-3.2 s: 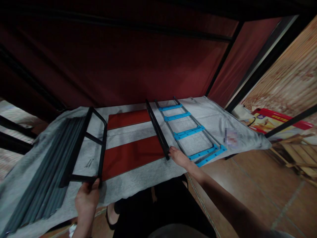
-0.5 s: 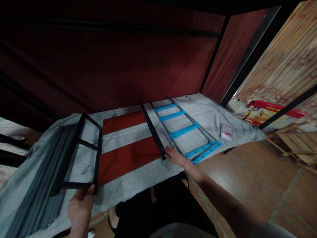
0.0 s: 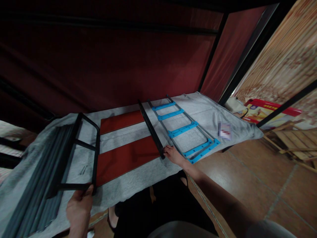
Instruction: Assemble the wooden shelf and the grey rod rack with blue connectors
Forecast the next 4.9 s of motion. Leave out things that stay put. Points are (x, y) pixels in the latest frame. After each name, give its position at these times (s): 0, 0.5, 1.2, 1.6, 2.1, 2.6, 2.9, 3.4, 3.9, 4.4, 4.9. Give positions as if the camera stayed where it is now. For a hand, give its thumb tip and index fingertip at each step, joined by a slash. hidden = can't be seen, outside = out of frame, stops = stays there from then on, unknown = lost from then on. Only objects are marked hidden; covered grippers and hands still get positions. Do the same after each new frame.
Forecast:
right hand: (164, 154)/(163, 154) (164, 154)/(164, 154) (165, 154)/(164, 155) (165, 155)/(164, 155) (165, 154)/(164, 155) (165, 155)/(164, 155) (165, 154)/(164, 155) (165, 154)/(164, 155) (165, 154)/(164, 155) (157, 168)/(154, 168) (85, 194)/(83, 187)

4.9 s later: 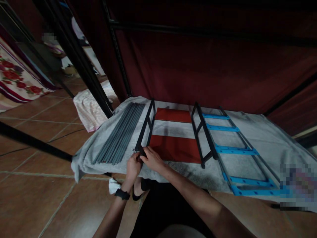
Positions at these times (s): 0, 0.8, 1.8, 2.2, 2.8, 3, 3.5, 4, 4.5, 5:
left hand: (140, 158)/(143, 153) (139, 159)/(143, 158) (140, 157)/(143, 158) (140, 158)/(142, 160) (141, 158)/(142, 158) (140, 158)/(142, 159) (140, 157)/(142, 158) (141, 157)/(142, 158) (141, 158)/(144, 158) (141, 158)/(144, 155)

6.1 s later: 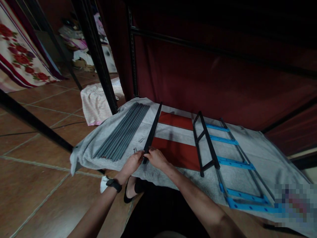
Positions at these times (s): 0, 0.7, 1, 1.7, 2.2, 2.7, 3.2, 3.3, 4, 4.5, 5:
right hand: (145, 155)/(145, 153) (144, 155)/(144, 153) (144, 155)/(144, 153) (144, 155)/(145, 153) (146, 156)/(145, 151) (181, 183)/(177, 180) (204, 192)/(198, 188) (205, 191)/(199, 187) (213, 183)/(207, 179) (209, 173)/(204, 169) (207, 172)/(203, 171)

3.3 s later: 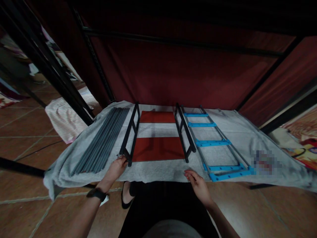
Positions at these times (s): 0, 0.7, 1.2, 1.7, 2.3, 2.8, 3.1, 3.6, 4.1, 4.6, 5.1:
left hand: (126, 162)/(129, 162) (126, 160)/(126, 161) (126, 161)/(127, 162) (126, 162)/(126, 163) (127, 165)/(130, 161) (131, 159)/(131, 160) (131, 159)/(131, 160) (131, 159)/(131, 159) (131, 159)/(131, 160) (130, 160)/(130, 161) (131, 157)/(128, 156)
right hand: (189, 175)/(185, 173) (196, 167)/(191, 164) (193, 159)/(188, 156) (191, 159)/(188, 158) (165, 147)/(163, 143) (162, 137)/(163, 138) (163, 137)/(163, 137) (159, 141)/(160, 140) (160, 140)/(161, 137) (162, 142)/(163, 140) (161, 143)/(161, 140)

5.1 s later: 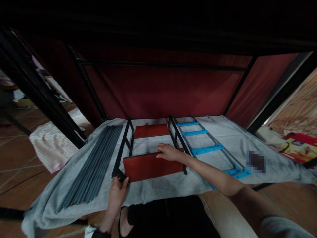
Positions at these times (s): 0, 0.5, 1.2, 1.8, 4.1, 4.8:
black metal side frame: (127, 143) (130, 143) (127, 145) (129, 144) (135, 143) (134, 143)
left hand: (127, 177)/(124, 176) (127, 173)/(124, 170) (128, 173)/(122, 167) (131, 173)/(122, 161) (133, 170)/(129, 164) (132, 170)/(129, 163)
right hand: (157, 157)/(157, 155) (159, 163)/(159, 162) (160, 164)/(159, 163) (161, 165)/(157, 160) (188, 167)/(188, 169) (189, 168)/(188, 170)

